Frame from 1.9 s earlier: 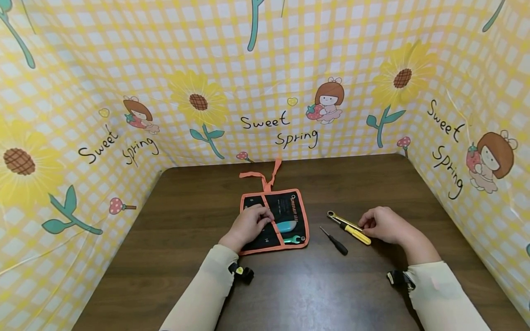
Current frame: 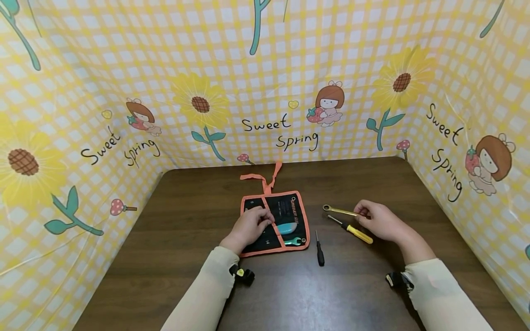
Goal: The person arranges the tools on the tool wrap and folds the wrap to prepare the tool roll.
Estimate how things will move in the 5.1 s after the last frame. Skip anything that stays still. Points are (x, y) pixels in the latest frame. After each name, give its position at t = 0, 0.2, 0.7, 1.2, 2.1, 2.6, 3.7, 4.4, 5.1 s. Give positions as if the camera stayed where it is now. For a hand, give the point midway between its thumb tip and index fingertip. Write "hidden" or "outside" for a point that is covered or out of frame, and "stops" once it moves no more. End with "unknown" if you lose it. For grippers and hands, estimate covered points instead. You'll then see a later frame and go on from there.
gold combination wrench: (342, 211) (339, 210) (328, 205) (316, 203) (296, 209) (290, 213) (286, 220) stops
right hand: (345, 215) (342, 213) (330, 208) (318, 204) (298, 207) (293, 210) (282, 219) (297, 216) (299, 216)

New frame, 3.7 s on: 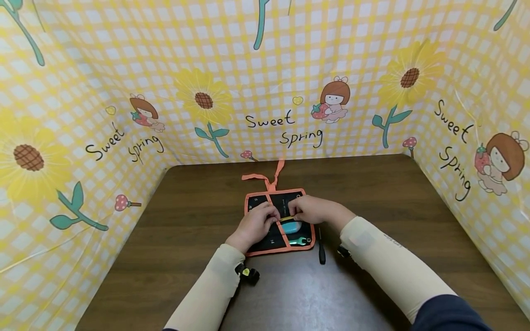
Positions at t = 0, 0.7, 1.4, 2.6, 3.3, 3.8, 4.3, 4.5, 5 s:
right hand: (286, 217) (301, 214) (303, 214) (290, 214) (285, 215) (286, 216) (286, 216) stops

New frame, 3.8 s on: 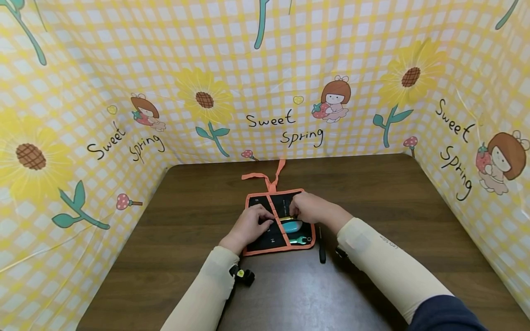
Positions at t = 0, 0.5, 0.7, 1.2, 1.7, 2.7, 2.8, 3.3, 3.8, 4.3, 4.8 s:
yellow-handled screwdriver: hidden hidden hidden hidden hidden (356, 227) (356, 227) (356, 226) (357, 226) (353, 223) (342, 219)
right hand: (286, 215) (287, 215) (287, 216) (291, 214) (302, 212) (340, 217) (343, 218) (352, 229) (359, 235) (356, 231) (347, 223)

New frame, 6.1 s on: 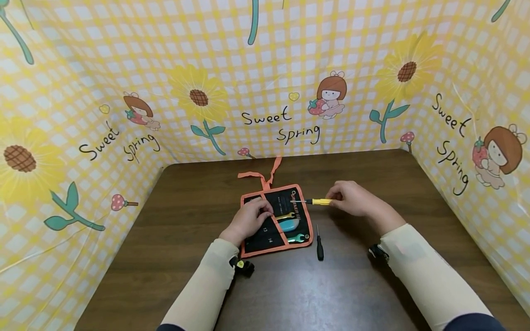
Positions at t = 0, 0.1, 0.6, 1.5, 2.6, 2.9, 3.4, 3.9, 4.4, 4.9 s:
yellow-handled screwdriver: (315, 201) (312, 201) (303, 198) (293, 201) (282, 208) (280, 210) stops
right hand: (319, 202) (317, 201) (307, 198) (297, 198) (284, 205) (281, 206) (281, 207) (285, 206) (281, 206) (279, 206)

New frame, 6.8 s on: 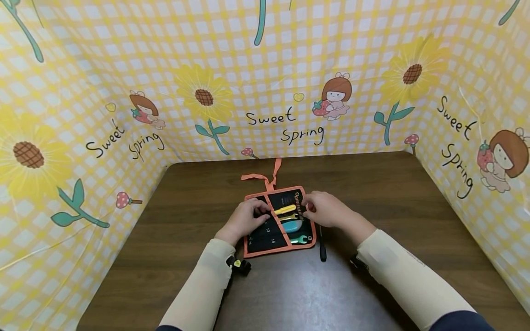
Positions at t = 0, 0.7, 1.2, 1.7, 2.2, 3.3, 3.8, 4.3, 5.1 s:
small black screwdriver: (322, 246) (322, 246) (323, 248) (323, 246) (328, 232) (333, 236) (337, 235) (337, 224) (312, 206)
right hand: (293, 209) (308, 227) (311, 238) (313, 239) (322, 238) (334, 240) (339, 238) (338, 227) (312, 207)

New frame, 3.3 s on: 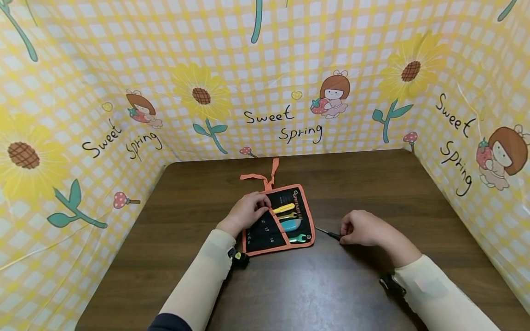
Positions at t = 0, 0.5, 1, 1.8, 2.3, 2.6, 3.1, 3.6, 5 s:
small black screwdriver: (332, 234) (336, 234) (336, 223) (311, 205) (302, 200) (298, 199) (293, 201) (288, 204) (277, 206)
right hand: (333, 238) (338, 237) (336, 226) (310, 206) (302, 200) (297, 199) (292, 198) (286, 200) (273, 205)

